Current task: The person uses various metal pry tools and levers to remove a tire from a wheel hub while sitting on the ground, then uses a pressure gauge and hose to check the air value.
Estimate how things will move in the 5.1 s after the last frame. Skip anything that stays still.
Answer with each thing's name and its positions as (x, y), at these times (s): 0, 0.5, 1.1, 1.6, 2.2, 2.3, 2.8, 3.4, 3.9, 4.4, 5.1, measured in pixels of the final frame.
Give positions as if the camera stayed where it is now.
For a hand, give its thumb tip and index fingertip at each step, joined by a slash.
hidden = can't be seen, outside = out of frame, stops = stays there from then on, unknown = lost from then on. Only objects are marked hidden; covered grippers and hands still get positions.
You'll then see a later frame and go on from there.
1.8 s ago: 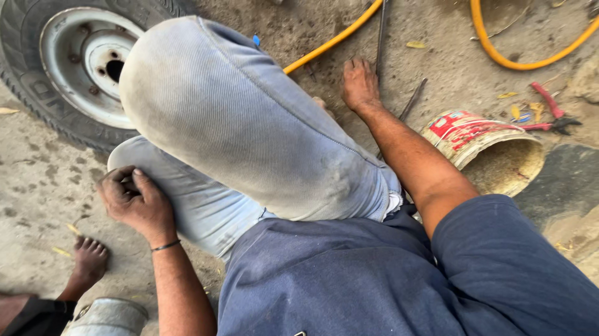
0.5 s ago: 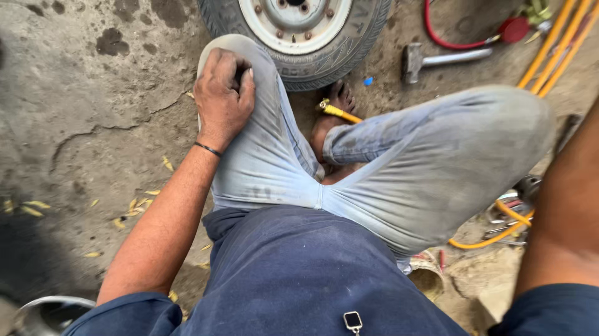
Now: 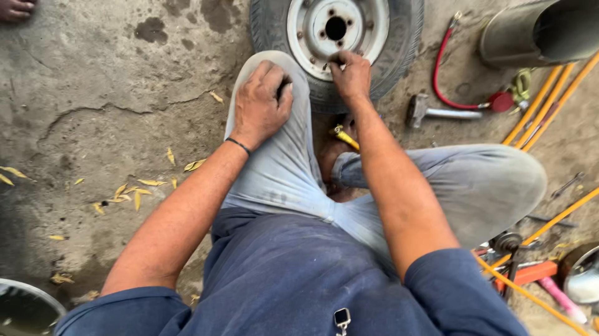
right hand: (329, 62)/(330, 55) (326, 71)/(322, 64) (338, 63)/(334, 51) (333, 60)/(335, 50) (325, 58)/(335, 57) (323, 60)/(337, 57) (325, 62)/(336, 61) (326, 63)/(333, 57) (322, 65)/(335, 54) (324, 64)/(333, 60) (324, 63)/(329, 58)

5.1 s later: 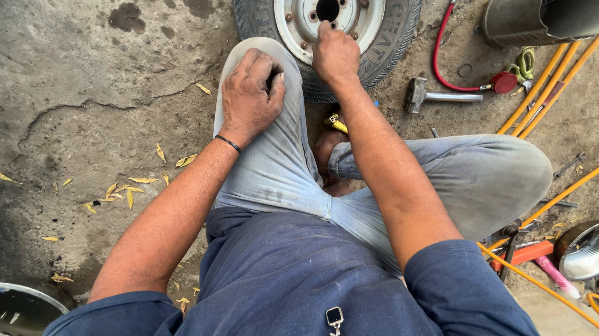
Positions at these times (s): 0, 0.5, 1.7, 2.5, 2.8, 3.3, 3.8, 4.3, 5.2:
yellow air hose with metal nozzle: (341, 126) (341, 126) (341, 126) (330, 118) (334, 114) outside (342, 30) (338, 36) (370, 103)
right hand: (320, 42)/(326, 36) (320, 45)/(324, 44) (318, 47)/(329, 36) (330, 122)/(345, 113) (334, 118)/(350, 105) outside (337, 38)/(343, 43) (329, 36)/(327, 58) (328, 62)/(332, 41)

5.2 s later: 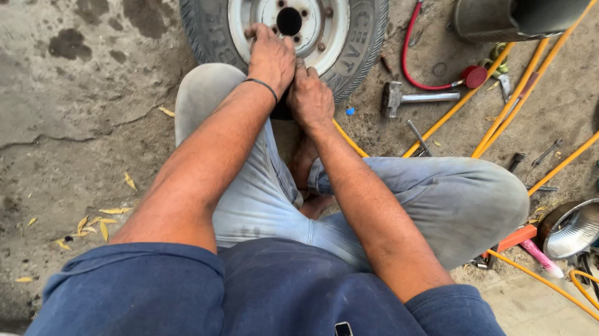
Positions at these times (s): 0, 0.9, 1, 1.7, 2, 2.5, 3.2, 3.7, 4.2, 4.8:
yellow air hose with metal nozzle: (344, 136) (351, 131) (351, 132) (354, 131) (354, 132) (355, 132) (353, 130) (307, 62) (295, 67) (301, 58)
left hand: (287, 46)/(279, 38) (277, 65)/(275, 48) (277, 66)/(275, 47) (275, 69)/(276, 46) (277, 68)/(276, 49) (275, 72)/(274, 48) (277, 67)/(275, 46) (287, 48)/(286, 38) (299, 35)/(292, 39) (304, 47)/(299, 37)
right hand: (299, 77)/(302, 55) (297, 75)/(303, 54) (297, 74)/(303, 53) (297, 74)/(305, 53) (298, 74)/(305, 53) (299, 75)/(306, 54) (297, 74)/(305, 53) (307, 66)/(309, 53) (300, 66)/(302, 52) (300, 65)/(306, 58)

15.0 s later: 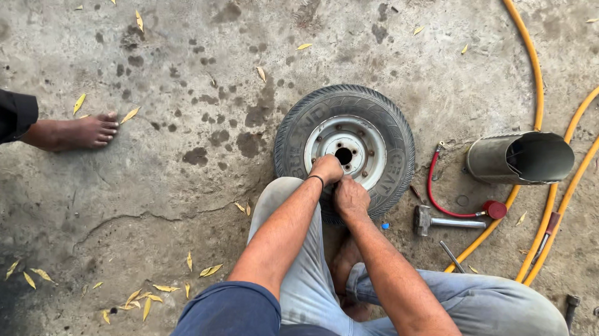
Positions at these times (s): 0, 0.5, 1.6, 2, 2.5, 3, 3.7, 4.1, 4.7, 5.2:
yellow air hose with metal nozzle: (338, 181) (342, 182) (347, 182) (344, 182) (349, 174) (342, 185) stops
left hand: (337, 172)/(334, 171) (338, 171)/(336, 171) (340, 175)/(341, 174) (339, 176)/(342, 174) (351, 162)/(344, 168) (346, 169)/(337, 172) (345, 178)/(339, 174) stops
right hand: (341, 182)/(344, 187) (344, 183)/(344, 186) (350, 185)/(351, 190) (350, 185)/(351, 190) (346, 185)/(355, 182) (344, 185)/(349, 186) (342, 185)/(344, 187) stops

